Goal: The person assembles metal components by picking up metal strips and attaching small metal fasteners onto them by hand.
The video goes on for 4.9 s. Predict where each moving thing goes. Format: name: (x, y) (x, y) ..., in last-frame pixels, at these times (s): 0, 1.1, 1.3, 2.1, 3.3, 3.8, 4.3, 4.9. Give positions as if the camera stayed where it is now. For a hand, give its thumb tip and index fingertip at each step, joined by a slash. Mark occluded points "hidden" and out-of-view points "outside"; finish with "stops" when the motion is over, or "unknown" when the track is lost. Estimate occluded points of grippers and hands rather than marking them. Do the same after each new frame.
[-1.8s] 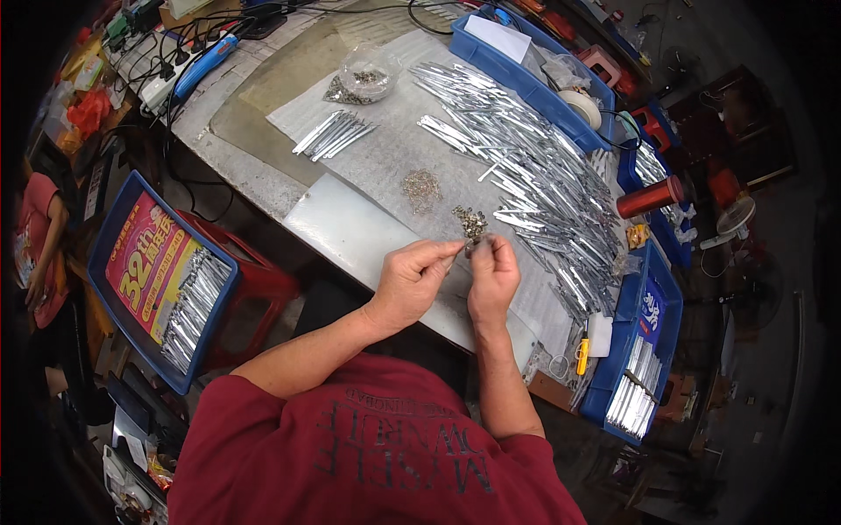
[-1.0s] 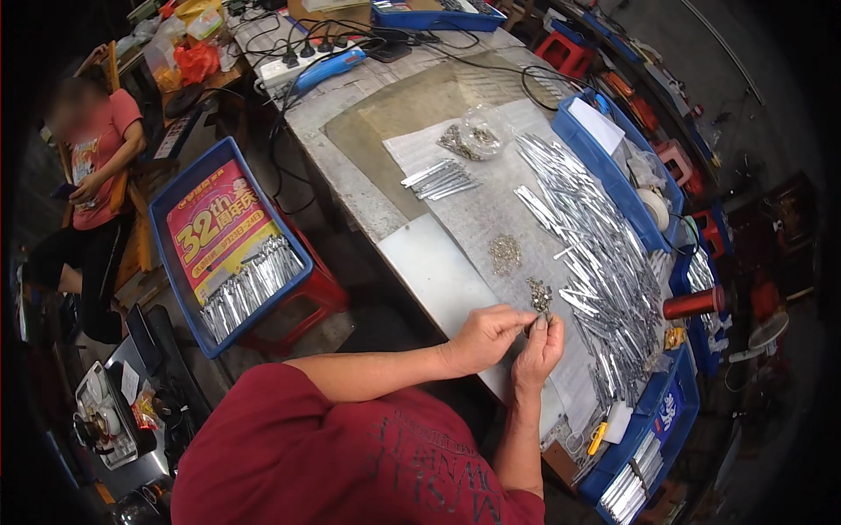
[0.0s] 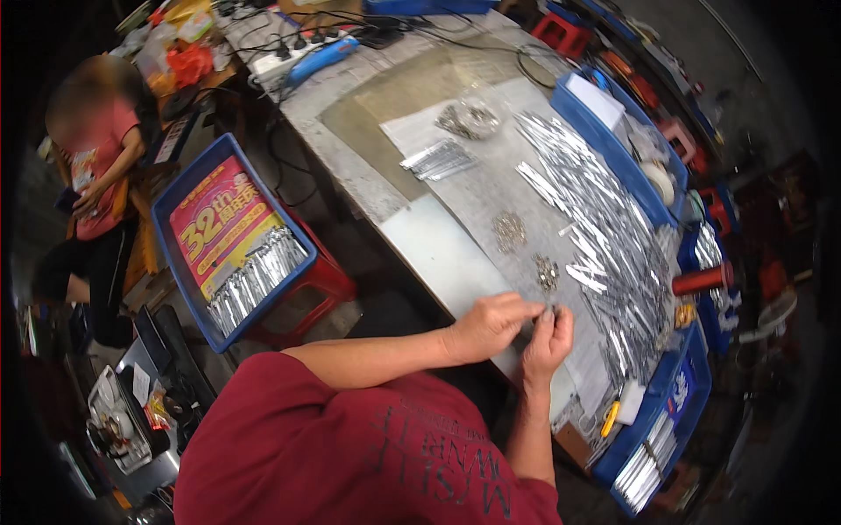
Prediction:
thin silver metal strip: (536, 316) (522, 337) (540, 351) hidden (447, 154) (491, 191) (533, 310) (532, 315)
small dark metal tool: (553, 310) (583, 335) (586, 340) (586, 345) (583, 339) (573, 337) (541, 311) (544, 312)
left hand: (524, 316)/(541, 305) (498, 348)/(513, 338) (517, 358)/(531, 349) (515, 332)/(531, 323) (443, 156)/(450, 149) (480, 197)/(489, 188) (523, 312)/(536, 305) (523, 312)/(536, 304)
right hand: (548, 310)/(544, 309) (586, 336)/(585, 332) (588, 340)/(587, 336) (589, 344)/(589, 340) (585, 339)/(583, 336) (573, 338)/(575, 331) (533, 312)/(539, 311) (541, 316)/(540, 314)

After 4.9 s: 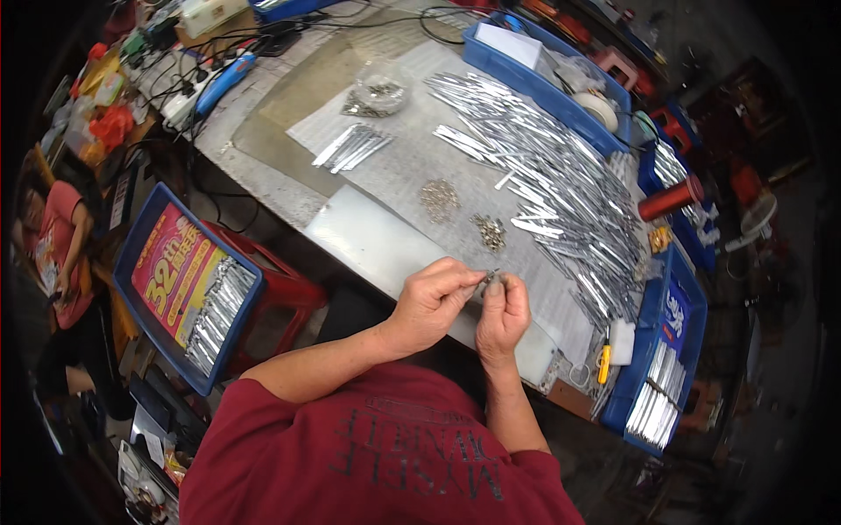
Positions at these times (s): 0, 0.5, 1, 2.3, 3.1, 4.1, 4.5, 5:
thin silver metal strip: (481, 283) (361, 144) hidden hidden hidden hidden hidden hidden
small dark metal tool: (495, 276) (562, 285) (551, 282) (510, 263) (461, 220) (454, 225) (459, 228) (461, 232)
left hand: (469, 283)/(481, 271) (354, 151)/(363, 144) (392, 145)/(398, 138) (407, 225)/(409, 217) stops
right hand: (493, 281)/(492, 279) (565, 288)/(562, 279) (554, 284)/(550, 279) (515, 269)/(516, 262) (467, 228)/(466, 221) (463, 229)/(461, 222) (465, 234)/(465, 228) (463, 230)/(462, 229)

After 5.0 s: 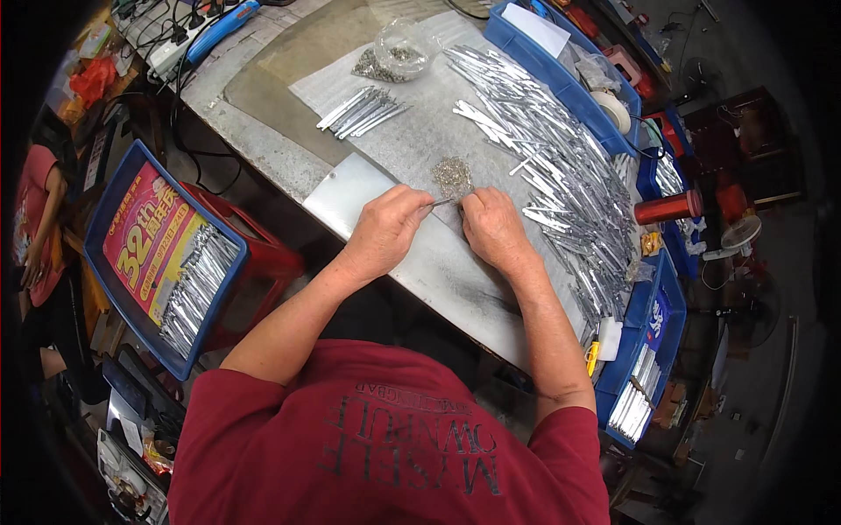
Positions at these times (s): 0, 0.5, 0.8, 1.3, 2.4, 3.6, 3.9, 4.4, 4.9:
thin silver metal strip: (438, 202) (451, 214) (462, 224) (465, 234) (468, 241) (467, 243) (468, 239) (466, 240) (471, 246)
small dark metal tool: (472, 216) (476, 221) (477, 230) (478, 233) (481, 237) (514, 232) stops
left hand: (426, 207)/(431, 198) (439, 217)/(444, 208) (449, 229)/(455, 219) (456, 242)/(460, 232) (462, 249)/(461, 242) (456, 251)/(458, 243) (456, 248)/(459, 240) (456, 248)/(458, 241) (455, 256)/(463, 245)
right hand: (472, 213)/(471, 212) (476, 228)/(477, 224) (473, 234)/(472, 234) (475, 237)/(471, 237) (480, 238)/(477, 237) (515, 238)/(517, 235) stops

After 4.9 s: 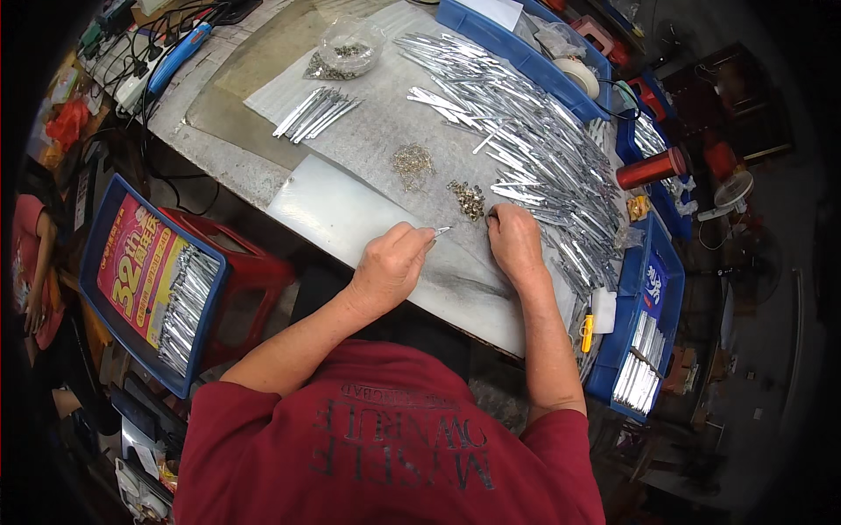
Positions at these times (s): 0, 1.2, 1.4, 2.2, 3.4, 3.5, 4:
thin silver metal strip: (439, 231) (438, 234) (440, 232) (449, 235) (451, 248) stops
small dark metal tool: (491, 214) (495, 213) (494, 213) (467, 235) stops
left hand: (424, 244)/(430, 231) (424, 244)/(431, 231) (425, 242)/(431, 229) (435, 248)/(446, 234) stops
right hand: (493, 218)/(496, 217) (495, 216)/(497, 214) (495, 215)/(496, 214) (465, 240)/(460, 236) (461, 244)/(449, 243) (459, 244)/(449, 241) (464, 234)/(451, 245)

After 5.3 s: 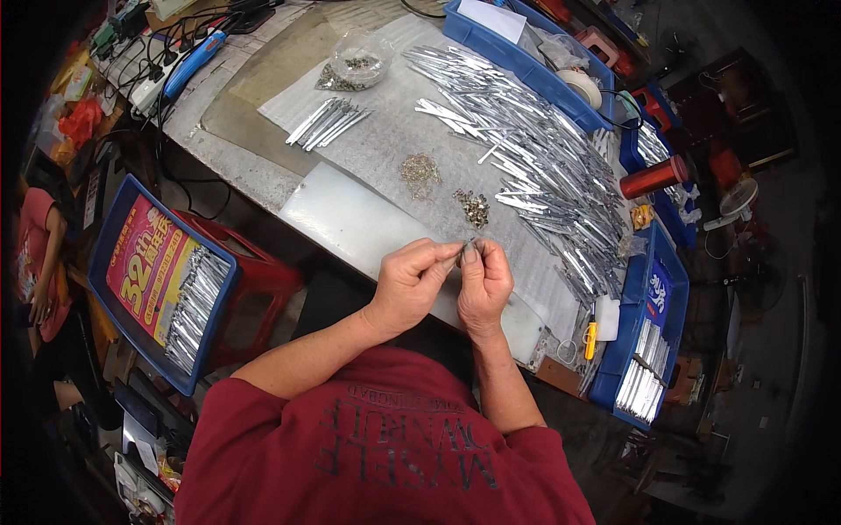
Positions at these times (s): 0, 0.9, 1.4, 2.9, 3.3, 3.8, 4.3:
thin silver metal strip: (460, 253) (432, 276) (493, 295) (216, 224) (183, 236) (185, 279) hidden
small dark metal tool: (473, 244) (522, 263) (540, 264) (552, 262) (551, 264) (553, 262) (542, 266)
left hand: (450, 257)/(464, 243) (404, 283)/(428, 272) (470, 308)/(470, 303) (215, 232)/(216, 222) (185, 241)/(180, 234) (189, 280)/(179, 274) (306, 168)/(306, 150)
right hand: (465, 248)/(466, 249) (524, 269)/(518, 259) (542, 270)/(537, 260) (555, 267)/(550, 256) (554, 268)/(549, 256) (553, 267)/(550, 255) (543, 268)/(537, 262)

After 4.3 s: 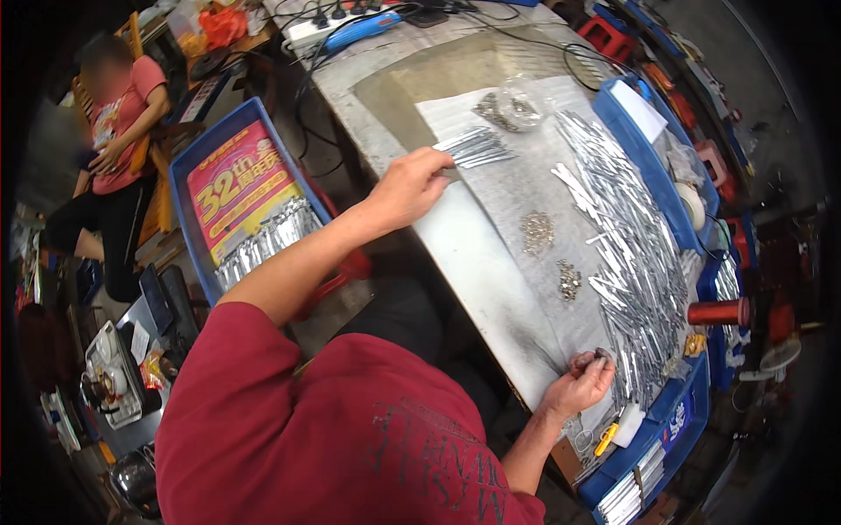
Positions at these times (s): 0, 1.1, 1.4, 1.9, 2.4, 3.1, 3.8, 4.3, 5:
thin silver metal strip: hidden (572, 204) (541, 271) (536, 308) (522, 264) stops
small dark metal tool: (602, 354) (588, 350) (574, 346) (549, 304) (552, 260) (547, 269) (542, 278) stops
left hand: (445, 177)/(452, 162) (554, 195)/(559, 192) (522, 271)/(525, 263) (530, 313)/(536, 302) (512, 270)/(518, 266) (511, 268)/(516, 264) (514, 269)/(518, 266) stops
right hand: (602, 357)/(600, 350) (590, 353)/(590, 345) (573, 350)/(577, 341) (548, 309)/(549, 301) (552, 268)/(556, 263) (547, 263)/(547, 260) (538, 280)/(537, 280) (532, 277)/(532, 277) (532, 279)/(530, 280)

